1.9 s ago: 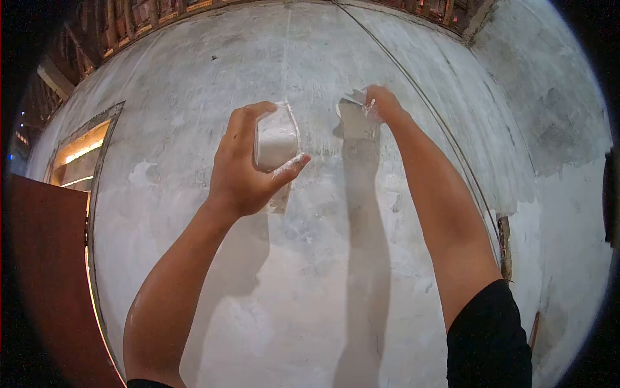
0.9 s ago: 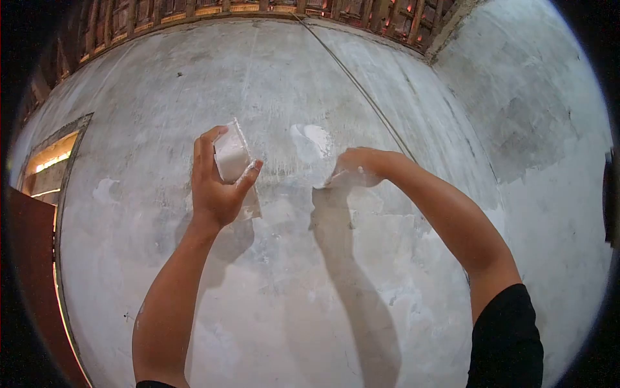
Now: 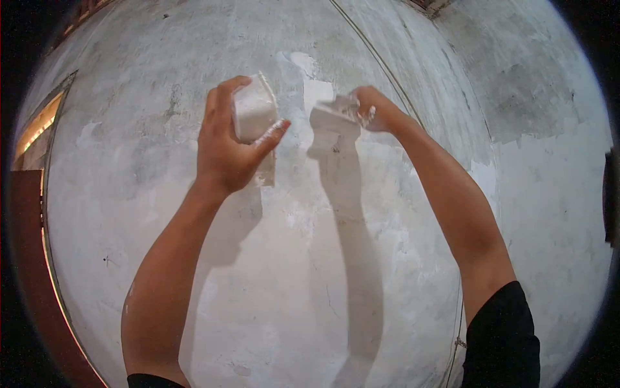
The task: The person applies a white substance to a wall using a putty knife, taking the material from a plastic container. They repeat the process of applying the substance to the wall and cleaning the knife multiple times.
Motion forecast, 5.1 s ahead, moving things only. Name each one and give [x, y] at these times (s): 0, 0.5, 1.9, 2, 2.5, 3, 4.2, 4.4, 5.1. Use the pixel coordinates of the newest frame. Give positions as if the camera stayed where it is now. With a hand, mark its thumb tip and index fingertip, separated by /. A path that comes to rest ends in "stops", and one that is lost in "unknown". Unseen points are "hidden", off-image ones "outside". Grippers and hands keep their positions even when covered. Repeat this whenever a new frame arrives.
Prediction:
white plastic container: [256, 116] [220, 125] [254, 119] [256, 117] [252, 120] [250, 123] [282, 136] [323, 212] outside
plaster-covered putty knife: [341, 110] [312, 85] [372, 120] [374, 109] [332, 93] [346, 147] [390, 219] [416, 246] outside
left hand: [277, 124]/[249, 84] [248, 135]/[216, 94] [277, 134]/[246, 86] [278, 134]/[249, 86] [276, 140]/[245, 89] [274, 132]/[242, 89] [315, 156]/[277, 94] [359, 234]/[310, 163] outside
right hand: [359, 118]/[349, 116] [327, 96]/[319, 91] [381, 132]/[372, 128] [376, 115]/[377, 113] [342, 104]/[340, 99] [369, 150]/[356, 146] [399, 230]/[387, 218] [425, 262]/[417, 250] outside

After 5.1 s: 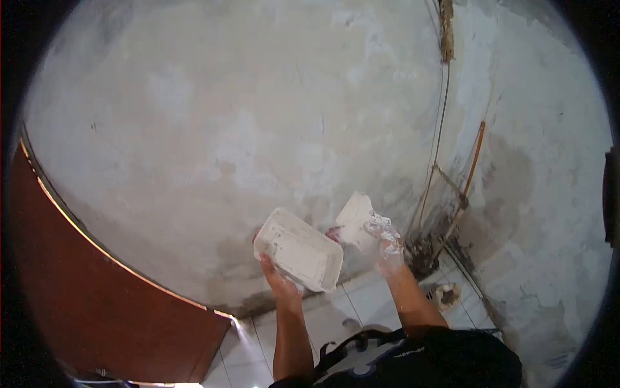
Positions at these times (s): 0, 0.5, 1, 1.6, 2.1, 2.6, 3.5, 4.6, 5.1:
white plastic container: [298, 249] [309, 273] [311, 275] [303, 283] [302, 274] [336, 271] [343, 299] [351, 270] [358, 272]
plaster-covered putty knife: [356, 221] [358, 255] [353, 281] [340, 273] [361, 267] [372, 269] [372, 267] [407, 252] [403, 250]
left hand: [256, 256]/[271, 235] [270, 270]/[285, 254] [277, 270]/[289, 253] [267, 278]/[278, 259] [283, 280]/[276, 252] [314, 276]/[314, 249] [330, 282]/[335, 259] [332, 251]/[344, 251] [346, 254]/[350, 257]
right hand: [378, 226]/[372, 218] [376, 272]/[374, 256] [358, 296]/[355, 288] [350, 285]/[338, 270] [378, 269]/[372, 261] [377, 281]/[377, 274] [378, 279]/[379, 271] [410, 257]/[410, 252] [406, 255]/[405, 253]

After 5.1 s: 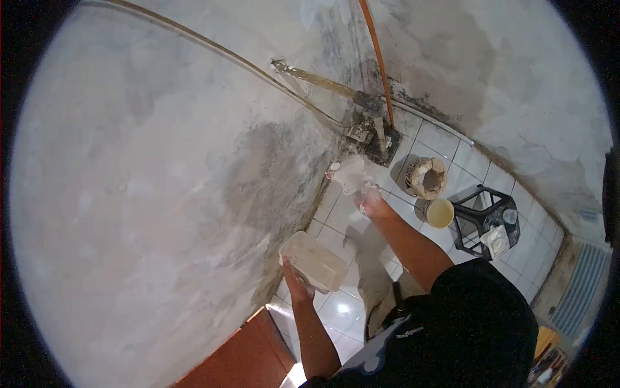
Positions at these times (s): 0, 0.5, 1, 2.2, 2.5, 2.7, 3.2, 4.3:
white plastic container: [313, 262] [306, 238] [303, 228] [306, 220] [303, 224] [301, 221] [304, 216] [298, 217]
plaster-covered putty knife: [350, 174] [321, 137] [325, 148] [327, 142] [314, 147] [312, 160] [328, 140] [325, 159]
left hand: [284, 259]/[293, 247] [286, 230]/[291, 227] [284, 218]/[290, 215] [288, 208]/[294, 207] [284, 214]/[291, 211] [280, 210]/[289, 210] [282, 206]/[293, 205] [276, 208]/[285, 203]
right hand: [358, 178]/[355, 176] [311, 153]/[315, 146] [326, 159]/[328, 156] [337, 143]/[330, 145] [317, 149]/[313, 148] [315, 166]/[313, 161] [325, 139]/[323, 136] [315, 160]/[314, 151]

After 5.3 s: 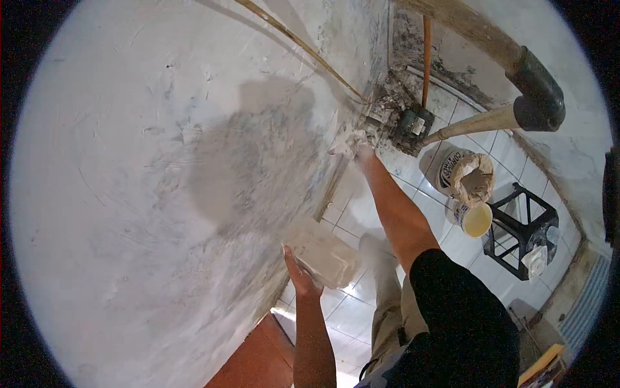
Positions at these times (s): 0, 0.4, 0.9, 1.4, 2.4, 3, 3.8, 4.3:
white plastic container: [322, 253] [310, 270] [296, 295] [277, 312] [306, 303] [289, 286] [292, 285] [249, 326]
plaster-covered putty knife: [349, 141] [346, 130] [315, 143] [329, 182] [328, 134] [333, 146] [301, 151] [345, 191]
left hand: [285, 248]/[301, 235] [273, 264]/[290, 249] [257, 292]/[275, 274] [238, 311]/[256, 290] [263, 299]/[285, 278] [242, 287]/[264, 260] [245, 284]/[268, 259] [183, 324]/[210, 286]
right hand: [350, 136]/[346, 136] [343, 132]/[342, 122] [315, 155]/[316, 144] [325, 182]/[320, 171] [316, 140]/[324, 126] [346, 150]/[338, 141] [307, 166]/[307, 142] [367, 210]/[349, 197]

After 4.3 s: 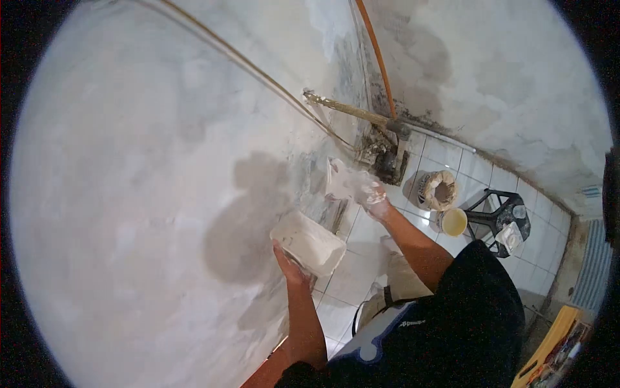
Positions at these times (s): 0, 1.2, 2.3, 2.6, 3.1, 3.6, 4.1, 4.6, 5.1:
white plastic container: [308, 243] [281, 370] outside outside outside outside outside [297, 370] [302, 364]
plaster-covered putty knife: [345, 181] [302, 376] [403, 359] [399, 359] [408, 354] [396, 354] [336, 337] [314, 281] [287, 299]
left hand: [274, 243]/[287, 228] [247, 377]/[249, 356] outside outside outside outside/[355, 376] outside/[288, 379] [277, 375]/[281, 363] [281, 370]/[285, 358]
right hand: [355, 187]/[347, 184] [322, 379]/[300, 377] [422, 354]/[410, 344] [417, 360]/[408, 347] [426, 357]/[418, 338] [417, 355]/[404, 341] [347, 339]/[339, 331] [310, 283]/[306, 280] [293, 301]/[290, 300]

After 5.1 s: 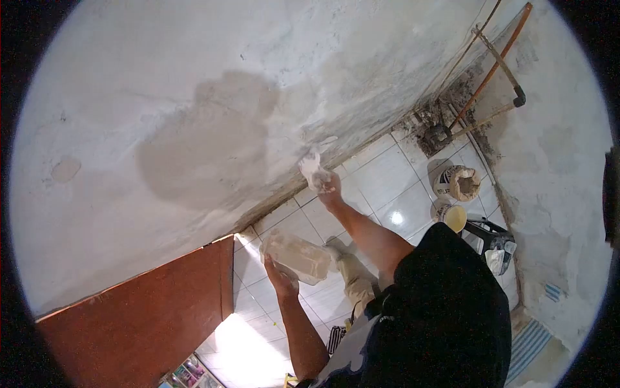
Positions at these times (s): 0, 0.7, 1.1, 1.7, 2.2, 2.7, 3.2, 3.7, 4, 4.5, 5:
white plastic container: [296, 257] [300, 250] [299, 249] [297, 238] [279, 228] [269, 229] [269, 232] [278, 226] [271, 229] [276, 228] [281, 248]
plaster-covered putty knife: [313, 169] [310, 168] [338, 168] [317, 166] [342, 151] [331, 148] [310, 153] [331, 166] [334, 148] [305, 158] [331, 125]
left hand: [265, 255]/[273, 241] [270, 247]/[279, 234] [270, 244]/[278, 232] [267, 235]/[276, 224] [252, 215]/[265, 208] [241, 212]/[259, 208] [242, 217]/[259, 213] [247, 211]/[259, 202] [244, 217]/[259, 211] [245, 215]/[262, 205] [246, 245]/[260, 228]
right hand: [319, 176]/[316, 172] [305, 174]/[305, 172] [341, 164]/[338, 161] [316, 173]/[314, 170] [339, 155]/[339, 153] [322, 154]/[325, 147] [310, 159]/[315, 151] [336, 169]/[331, 166] [331, 146]/[330, 145] [308, 168]/[306, 165] [324, 129]/[326, 128]

